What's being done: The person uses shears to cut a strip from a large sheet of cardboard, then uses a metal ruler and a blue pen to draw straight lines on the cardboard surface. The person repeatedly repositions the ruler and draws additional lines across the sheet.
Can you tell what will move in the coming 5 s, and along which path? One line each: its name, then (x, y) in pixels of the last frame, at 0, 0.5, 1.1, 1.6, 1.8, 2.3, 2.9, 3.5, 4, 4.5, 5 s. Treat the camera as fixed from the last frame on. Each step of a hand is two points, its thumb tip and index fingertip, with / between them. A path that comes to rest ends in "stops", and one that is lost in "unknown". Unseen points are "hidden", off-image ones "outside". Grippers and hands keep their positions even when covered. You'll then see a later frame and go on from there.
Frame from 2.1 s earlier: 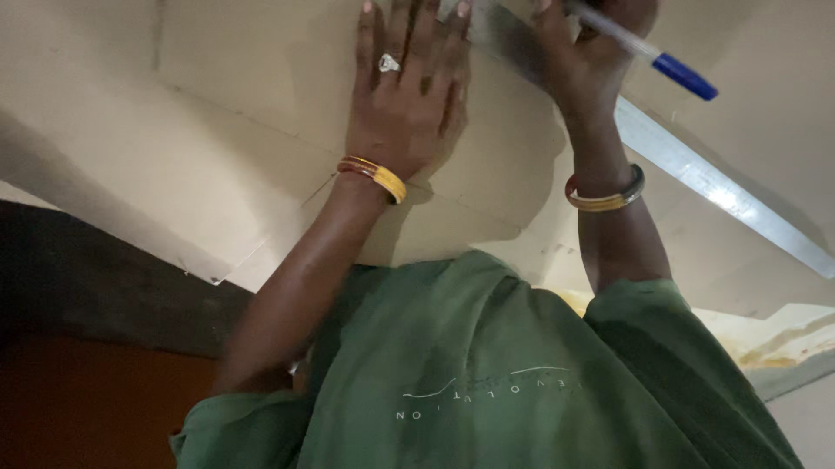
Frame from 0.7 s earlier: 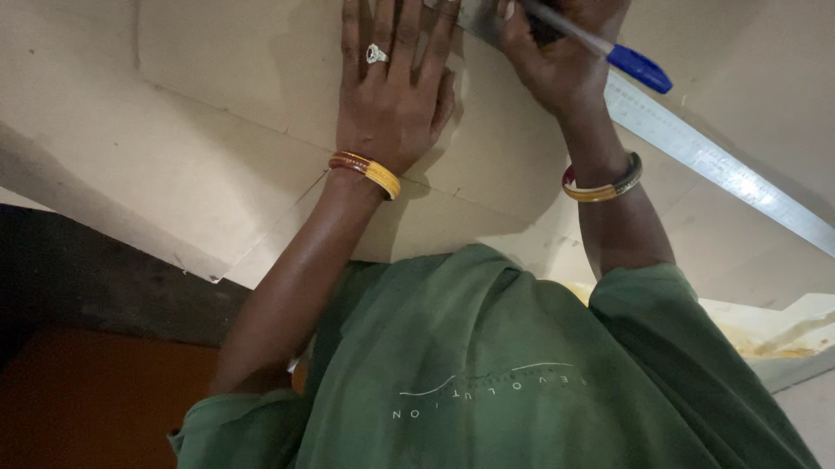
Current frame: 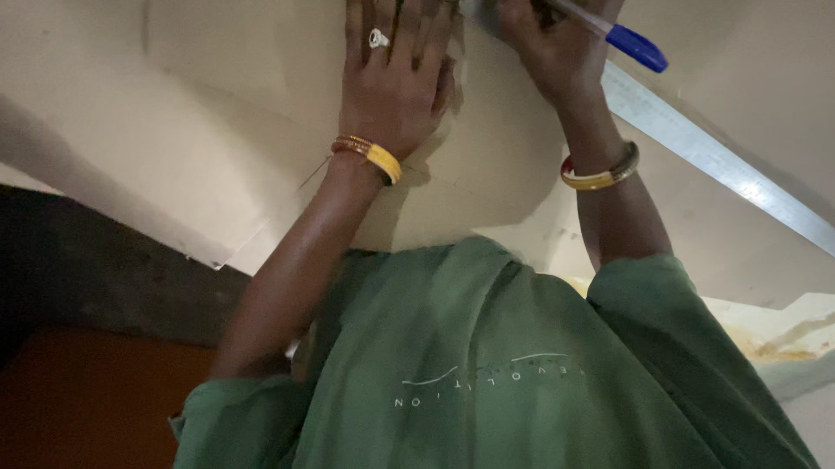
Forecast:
long metal ruler: (642, 111) (683, 111) (725, 62) (758, 54) (753, 28) (667, 103) (479, 154) (509, 133) (510, 117) (501, 112) (408, 116)
blue ballpoint pen: (594, 22) (667, 106) (684, 93) (705, 47) (722, 21) (663, 109) (501, 178) (500, 150) (509, 140) (507, 136) outside
long cardboard strip: (352, 63) (434, 65) (300, 389) (68, 24) outside outside outside stops
left hand: (438, 67)/(443, 1) outside outside (171, 219)/(142, 221) (247, 109)/(258, 122) (222, 87)/(221, 120) (238, 88)/(218, 22) (238, 76)/outside (246, 72)/outside (247, 67)/outside (232, 83)/outside
right hand: outside (706, 67)/(689, 48) (677, 67)/(692, 48) (691, 28)/outside (726, 3)/outside (631, 82)/(654, 68) (471, 157)/(490, 132) (462, 132)/(486, 101) (469, 122)/(496, 92) (463, 124)/(494, 88) outside

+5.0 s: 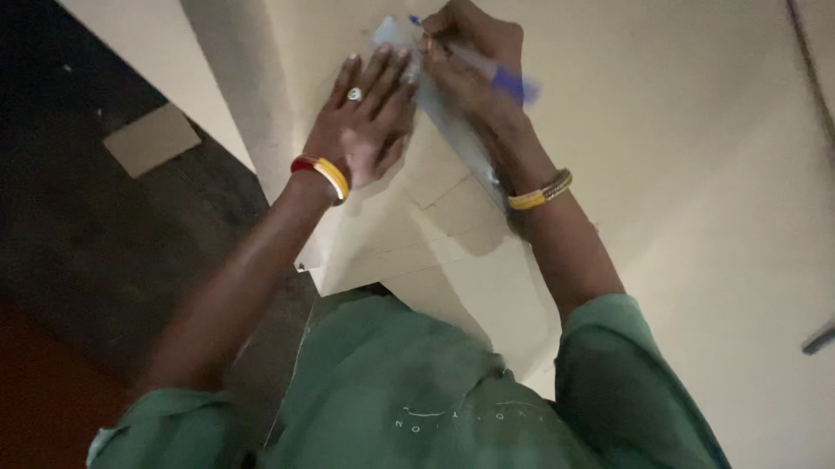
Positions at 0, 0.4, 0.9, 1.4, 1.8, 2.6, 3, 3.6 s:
long metal ruler: (522, 228) (511, 224) (539, 252) (531, 225) (531, 224) (593, 245) (643, 251) (652, 240)
blue ballpoint pen: (475, 60) (467, 69) (544, 184) (506, 145) (503, 147) (587, 237) (617, 229) (614, 230)
left hand: (404, 139)/(413, 73) (405, 144)/(413, 84) (406, 141)/(409, 89) (409, 145)/(413, 89) (409, 144)/(415, 86) (443, 101)/(458, 45) (468, 90)/(488, 18) (468, 91)/(501, 12)
right hand: (427, 34)/(432, 24) (411, 54)/(419, 56) (497, 159)/(502, 159) (461, 115)/(466, 114) (460, 116)/(465, 114) (582, 211)/(603, 194) (581, 204)/(630, 189) (600, 199)/(631, 187)

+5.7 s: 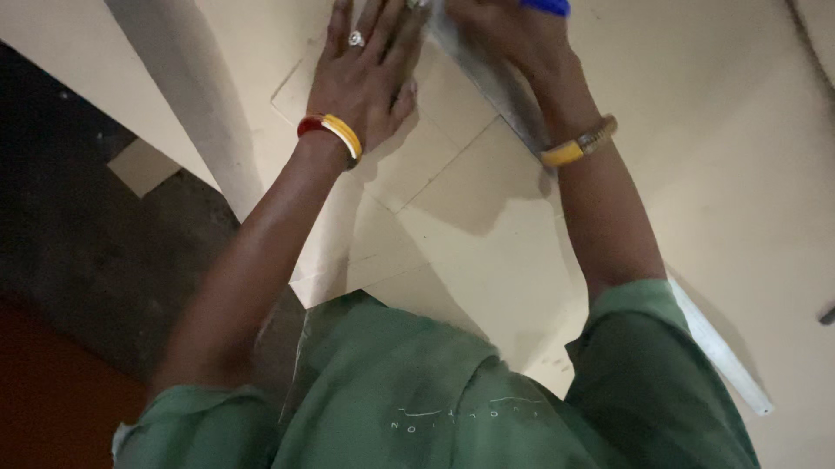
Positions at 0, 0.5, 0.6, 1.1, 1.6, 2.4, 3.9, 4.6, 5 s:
long metal ruler: (587, 189) (627, 228) (641, 221) (708, 168) (721, 158) (695, 110) (690, 138) (679, 135) (670, 118)
blue ballpoint pen: (515, 3) (600, 200) (604, 195) (663, 155) (676, 151) (676, 137) outside outside outside
left hand: (412, 82)/(419, 6) (428, 73)/outside (446, 56)/outside (494, 1)/outside outside outside (487, 15)/outside stops
right hand: (458, 10)/(466, 5) (565, 187)/(603, 157) (585, 173)/(614, 145) (649, 125)/(683, 103) (666, 123)/(699, 97) (658, 102)/(682, 89) outside outside outside

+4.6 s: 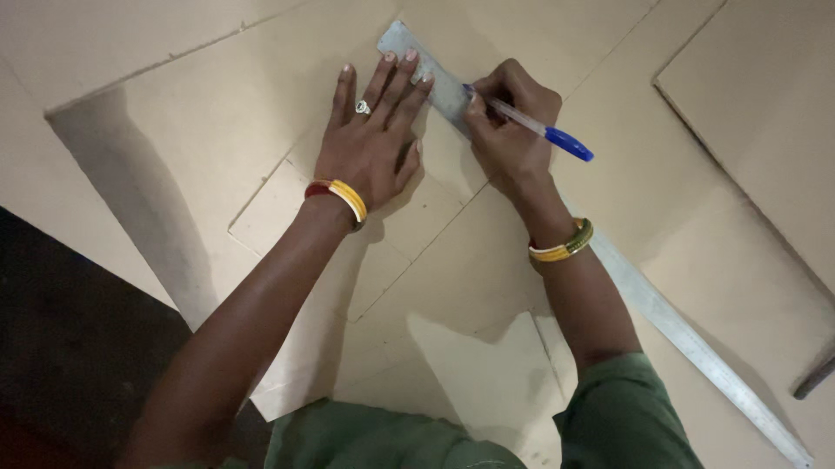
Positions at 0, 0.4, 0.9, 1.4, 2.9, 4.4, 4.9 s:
long metal ruler: (590, 245) (580, 231) (581, 230) (582, 238) (663, 318) (575, 458) (543, 435)
blue ballpoint pen: (527, 121) (527, 122) (528, 123) (537, 121) (655, 345) outside outside
long cardboard strip: (450, 130) (450, 130) (450, 130) (450, 130) (423, 120) (307, 332) (307, 332)
left hand: (414, 145)/(426, 75) (414, 145)/(427, 77) (414, 147)/(427, 78) (411, 145)/(423, 79) (325, 233)/(271, 141) (323, 334)/(318, 284) (303, 330)/(301, 276)
right hand: (474, 93)/(481, 97) (473, 96)/(479, 99) (476, 98)/(480, 101) (497, 88)/(499, 85) (640, 316)/(695, 304) (569, 444)/(598, 435) (557, 443)/(584, 435)

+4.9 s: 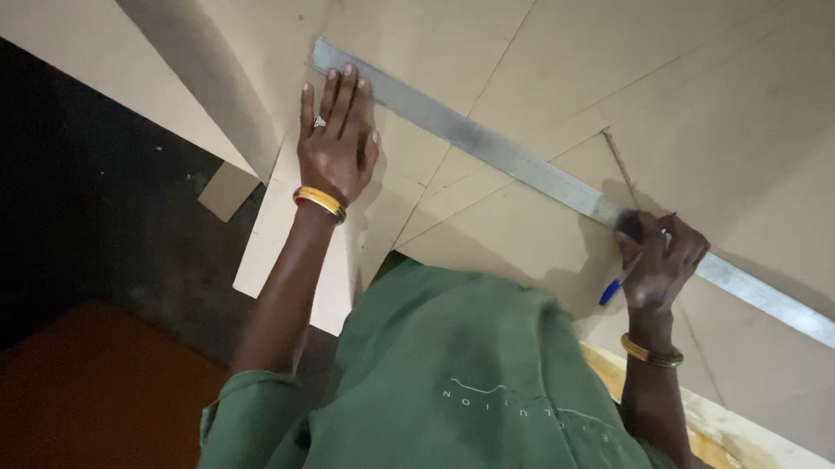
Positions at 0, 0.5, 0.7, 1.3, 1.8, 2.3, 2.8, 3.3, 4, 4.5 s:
long metal ruler: (594, 206) (584, 202) (580, 198) (575, 193) (575, 193) (568, 180) (538, 164) (555, 173) (606, 143) (630, 118)
blue ballpoint pen: (634, 264) (632, 262) (631, 259) (628, 257) (627, 254) (440, 77) (396, 37) (576, 154) (602, 156) (621, 159)
left hand: (371, 133)/(362, 78) (355, 125)/(351, 76) (352, 123)/(349, 75) (347, 113)/(348, 70) (349, 112)/(349, 66) (366, 111)/(359, 61) (377, 118)/(370, 67) (369, 111)/(363, 55) (378, 32)/outside (379, 35)/outside
right hand: (616, 240)/(641, 221) (609, 234)/(638, 221) (606, 233)/(636, 217) (599, 229)/(633, 218) (598, 227)/(632, 216) (408, 67)/(416, 45) (352, 36)/(349, 27) (531, 124)/(535, 116) (565, 141)/(604, 105) (602, 136)/(632, 106)

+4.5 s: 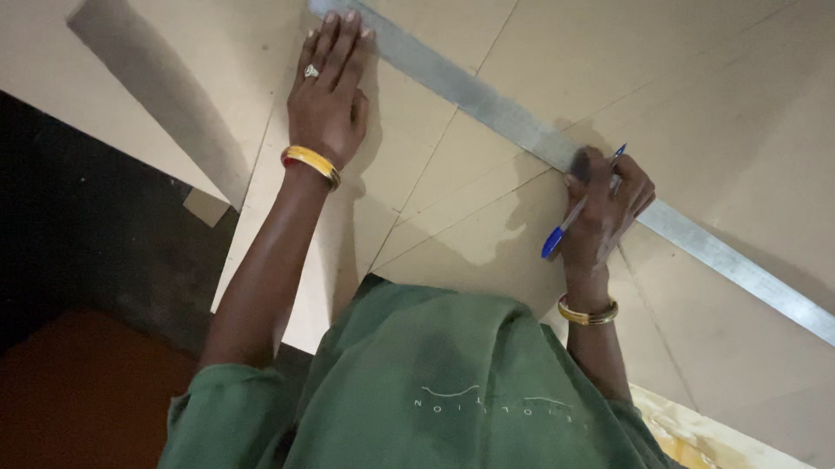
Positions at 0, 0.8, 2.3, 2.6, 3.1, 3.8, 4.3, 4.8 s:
long metal ruler: (587, 169) (589, 146) (574, 136) (576, 141) (548, 137) (544, 141) (539, 135) (525, 135)
blue ballpoint pen: (582, 203) (592, 193) (589, 189) (592, 187) outside (513, 64) (455, 43) (457, 49)
left hand: (348, 88)/(366, 27) (349, 85)/(369, 26) (349, 80)/(366, 22) (350, 93)/(363, 29) (363, 82)/(367, 31) (362, 81)/(370, 28) (367, 86)/(373, 30) (370, 84)/(371, 33)
right hand: (565, 180)/(591, 155) (578, 161)/(606, 145) (575, 160)/(600, 147) (583, 135)/(587, 107) outside (450, 60)/(458, 52) (396, 31)/(402, 28) (402, 38)/(407, 40)

